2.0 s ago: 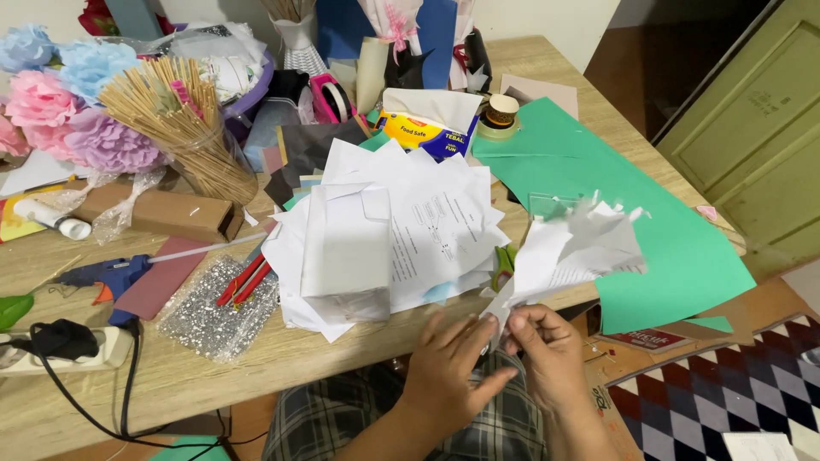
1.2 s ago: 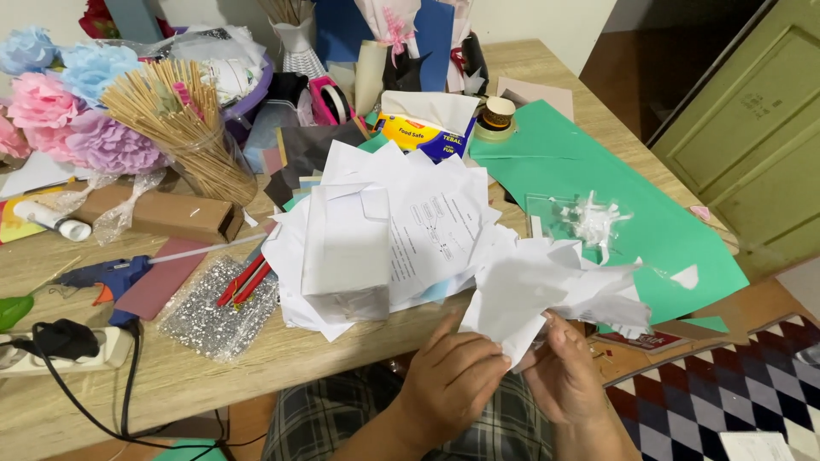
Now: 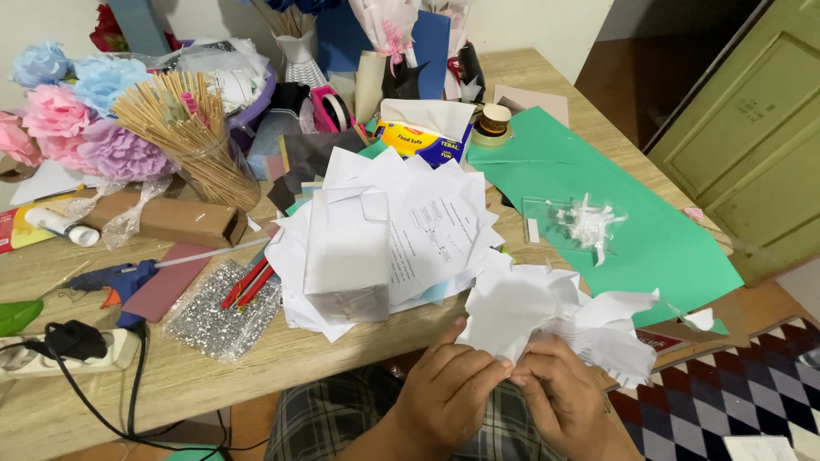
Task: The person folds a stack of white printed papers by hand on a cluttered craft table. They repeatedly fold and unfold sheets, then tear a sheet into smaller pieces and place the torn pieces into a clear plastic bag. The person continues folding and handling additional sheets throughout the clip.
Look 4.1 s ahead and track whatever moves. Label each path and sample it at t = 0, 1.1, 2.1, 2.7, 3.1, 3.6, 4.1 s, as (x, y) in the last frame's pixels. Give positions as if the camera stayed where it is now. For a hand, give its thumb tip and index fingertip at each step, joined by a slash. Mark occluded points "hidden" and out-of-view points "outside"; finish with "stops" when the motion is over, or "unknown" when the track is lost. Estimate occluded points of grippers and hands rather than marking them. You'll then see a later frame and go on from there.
torn white printed paper sheet: (551, 314) (541, 320) (506, 322) (496, 325) (482, 330) (453, 324) (451, 323)
left hand: (492, 372)/(505, 365) (488, 371)/(491, 375) (460, 363)/(466, 368) (453, 370)/(451, 330) (403, 334)/(413, 323) (419, 351)/(413, 311) (407, 341)/(392, 359)
right hand: (523, 375)/(513, 368) (503, 378)/(499, 378) (488, 376)/(490, 386) (485, 370)/(485, 380) (526, 355)/(596, 273) (546, 331)/(559, 332) (542, 333)/(554, 312)

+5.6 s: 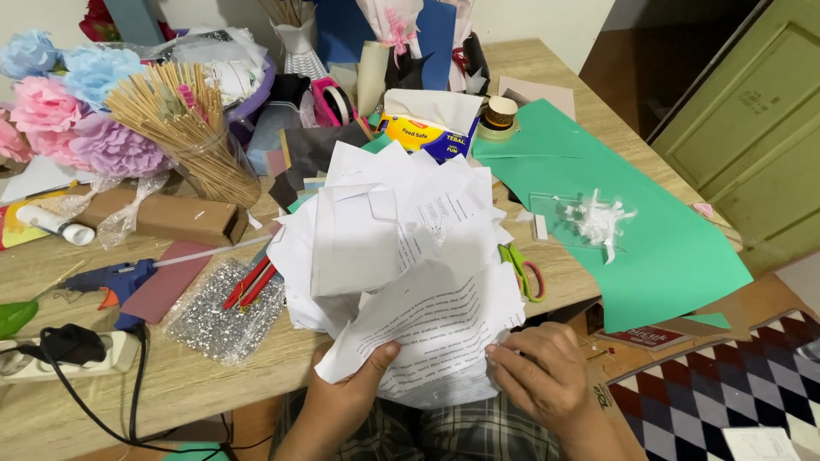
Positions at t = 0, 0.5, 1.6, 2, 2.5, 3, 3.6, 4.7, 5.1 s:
torn white printed paper sheet: (425, 327) (431, 327) (440, 328) (440, 343) (425, 346) (391, 339) (415, 344) (431, 357) (395, 352)
torn white paper strip: hidden hidden hidden (544, 303) (553, 303) (635, 240) (592, 224) hidden hidden
small white paper scrap: hidden hidden hidden hidden hidden hidden hidden (543, 284) (626, 224)
left hand: (395, 345)/(394, 325) (397, 350)/(394, 362) (400, 350)/(403, 341) (392, 348)/(391, 339) (378, 348)/(371, 329) (346, 352)/(320, 309) (373, 355)/(363, 316) (372, 358)/(380, 324) (330, 349)/(327, 324)
right hand: (489, 358)/(493, 348) (506, 347)/(505, 341) (551, 307)/(545, 309) (561, 299)/(559, 301) (587, 288)/(583, 289) (663, 245)/(662, 247) (586, 236)/(595, 218) (548, 284)/(547, 287) (625, 208)/(623, 211)

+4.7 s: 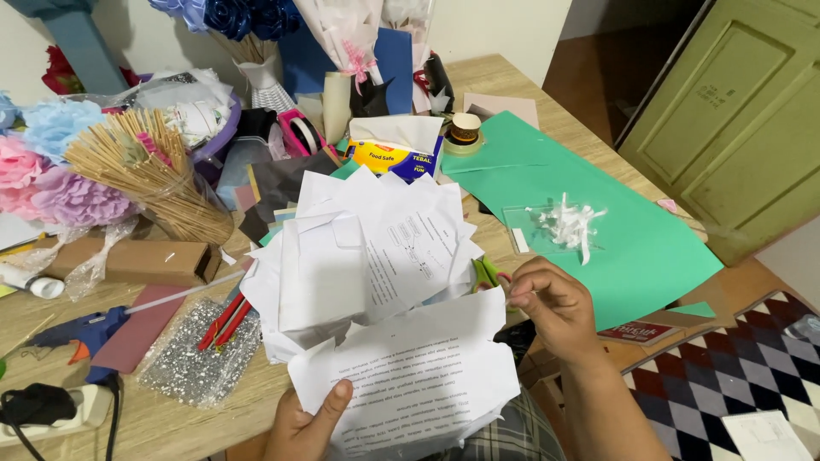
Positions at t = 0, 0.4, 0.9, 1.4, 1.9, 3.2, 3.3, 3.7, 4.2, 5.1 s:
torn white printed paper sheet: (407, 378) (374, 375) (395, 366) (402, 372) (436, 384) (425, 397) (422, 402) (421, 414) (437, 411) (594, 187)
small white paper scrap: (509, 295) (590, 226) (573, 221) hidden hidden hidden hidden hidden hidden hidden
left hand: (347, 385)/(356, 348) (306, 379)/(304, 354) (333, 373)/(342, 357) (343, 376)/(350, 346) (379, 379)/(393, 375) (411, 389)/(425, 364) (410, 388)/(418, 398) (403, 384)/(423, 366) (400, 387)/(419, 368) outside/(515, 397)
right hand: (513, 294)/(513, 297) (587, 211)/(586, 214) (563, 223)/(584, 218) (549, 224)/(573, 216) (484, 300)/(492, 284) (424, 375)/(428, 369) (427, 372)/(429, 371) (432, 374)/(434, 358) (465, 375)/(466, 329) (621, 306)/(625, 306)

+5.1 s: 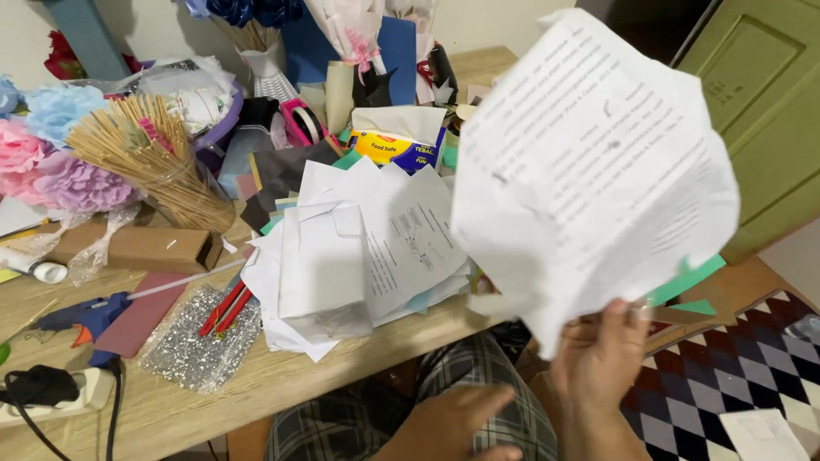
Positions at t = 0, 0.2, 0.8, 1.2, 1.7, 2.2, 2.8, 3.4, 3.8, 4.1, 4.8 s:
torn white printed paper sheet: (596, 179) (500, 197) (395, 260) (392, 257) (384, 253) (383, 255) (392, 258) (395, 263) (377, 260) stops
thin white paper strip: hidden hidden hidden hidden hidden hidden (471, 337) (467, 350) (484, 330) (497, 323) (551, 285)
left hand: (515, 451)/(512, 388) (500, 400)/(480, 336) (440, 331)/(452, 314) (428, 328)/(448, 325) (447, 336)/(436, 322) (445, 342)/(430, 319) (435, 340)/(432, 314) (441, 334)/(416, 299) (423, 332)/(407, 309) (420, 334)/(391, 298) (408, 333)/(390, 313)
right hand: (620, 299)/(624, 298) (533, 315)/(554, 310) (461, 363)/(499, 325) (477, 341)/(479, 335) (470, 343)/(471, 343) (476, 338)/(479, 337) (465, 347)/(489, 351) (469, 356)/(483, 372) (503, 340)/(522, 355) (519, 330)/(539, 345) (567, 296)/(590, 294)

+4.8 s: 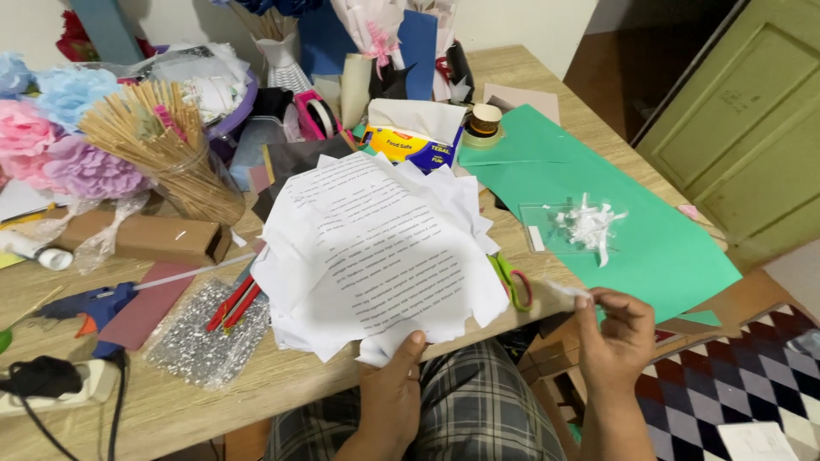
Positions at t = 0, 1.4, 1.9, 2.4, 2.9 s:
torn white printed paper sheet: (384, 254) (462, 282) (472, 312) (481, 323) (472, 347)
small white paper scrap: hidden hidden hidden (483, 364) (593, 306)
left hand: (418, 334)/(400, 312) (473, 385)/(443, 363) (440, 348)/(427, 368) (456, 371)/(469, 348) (440, 371)/(450, 344)
right hand: (582, 303)/(606, 302) (517, 291)/(501, 254) (526, 313)/(590, 259) (475, 355)/(473, 352) (569, 299)/(576, 296)

